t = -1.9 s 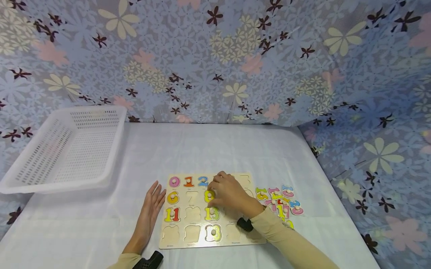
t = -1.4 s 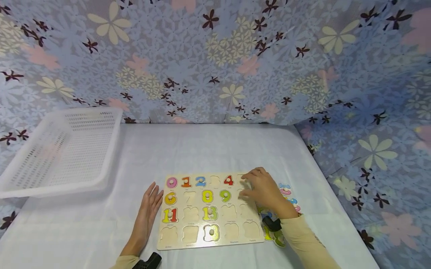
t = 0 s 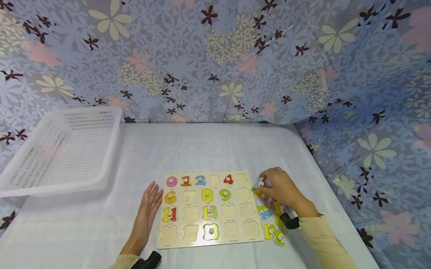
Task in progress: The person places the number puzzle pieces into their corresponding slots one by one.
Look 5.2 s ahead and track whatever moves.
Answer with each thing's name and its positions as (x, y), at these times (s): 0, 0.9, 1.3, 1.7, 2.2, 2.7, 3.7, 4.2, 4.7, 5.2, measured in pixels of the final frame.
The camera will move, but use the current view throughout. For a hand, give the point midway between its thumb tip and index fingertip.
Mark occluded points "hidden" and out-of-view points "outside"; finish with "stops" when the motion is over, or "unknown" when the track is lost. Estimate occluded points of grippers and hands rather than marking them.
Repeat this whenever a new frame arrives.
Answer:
blue and pink number 10 piece: (261, 182) (244, 194) stops
blue and pink number 20 piece: (293, 203) (293, 203) (293, 203) (293, 203) (293, 204) (296, 202) (251, 228) stops
right hand: (264, 182) (246, 193) (248, 193) (289, 192) (297, 204) (298, 201) (253, 228) (270, 204) (275, 190) (265, 188)

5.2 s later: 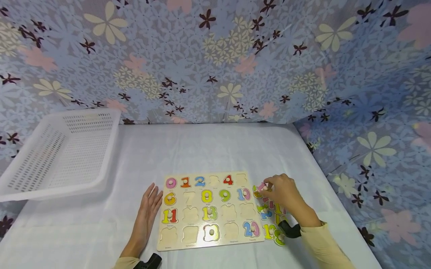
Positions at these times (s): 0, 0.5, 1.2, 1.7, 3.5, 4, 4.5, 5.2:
pink and yellow number 14 piece: (264, 188) (234, 210) (230, 213) stops
yellow and red number 15 piece: (280, 198) (280, 198) (280, 198) hidden (280, 190) (249, 211) stops
right hand: (265, 188) (236, 210) (231, 213) (275, 194) (283, 190) (253, 210) (261, 197) (262, 190)

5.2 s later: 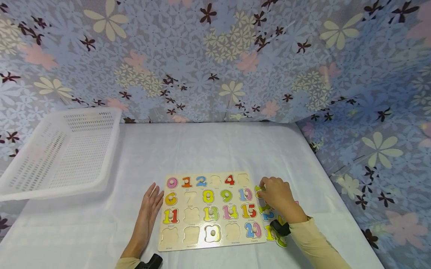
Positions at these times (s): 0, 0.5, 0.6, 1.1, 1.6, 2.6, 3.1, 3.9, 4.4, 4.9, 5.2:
green and orange number 16 piece: (259, 191) (257, 185) (248, 184) (170, 242) (168, 239) stops
pink number 7 piece: (270, 203) (270, 203) (270, 203) (270, 203) (270, 203) (270, 203) (270, 203) (270, 203) (270, 203) (271, 203) (252, 190)
right hand: (264, 190) (260, 184) (249, 185) (178, 237) (176, 234) (175, 238) (173, 235) (222, 207) (280, 199) (275, 203) (256, 191)

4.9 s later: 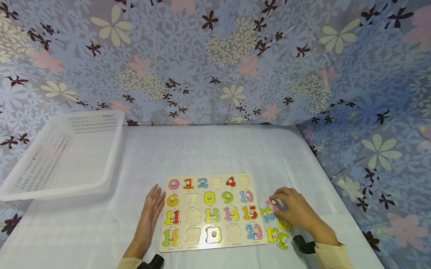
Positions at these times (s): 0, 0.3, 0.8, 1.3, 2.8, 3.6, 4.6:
pink number 7 piece: (271, 205) (253, 192) (192, 196) stops
yellow and pink number 17 piece: (294, 209) (294, 209) (294, 209) (294, 209) (294, 209) (295, 208) (194, 217)
right hand: (276, 205) (256, 192) (198, 198) (196, 198) (207, 194) (297, 208) (199, 218)

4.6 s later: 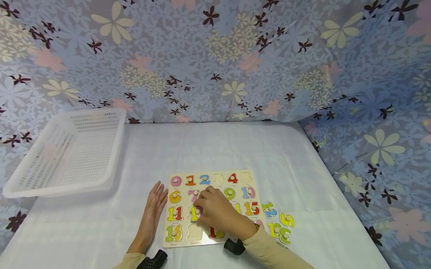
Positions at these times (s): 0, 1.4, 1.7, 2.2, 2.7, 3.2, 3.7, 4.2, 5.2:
yellow and pink number 17 piece: (197, 214) (196, 231) stops
yellow number 5 piece: (287, 220) (287, 220) (287, 220) (287, 216) (249, 179) (246, 177) stops
green and blue number 12 piece: (269, 210) (269, 210) (269, 210) (269, 210) (269, 210) (269, 210) (269, 210) (276, 203) (205, 209)
right hand: (201, 215) (251, 202) (292, 213) (290, 213) (255, 179) (252, 177) (275, 203) (281, 204) (213, 208)

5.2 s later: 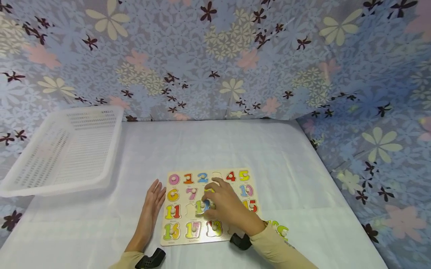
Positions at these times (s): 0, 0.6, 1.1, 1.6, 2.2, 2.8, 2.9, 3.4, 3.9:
green and blue number 12 piece: (203, 207) (192, 210) stops
green number 3 piece: (282, 231) (282, 231) (282, 231) (282, 231) (289, 220) (290, 209) (287, 206) (227, 178) (217, 176)
right hand: (211, 206) (198, 211) (233, 207) (282, 232) (292, 220) (292, 207) (290, 204) (234, 179) (221, 177)

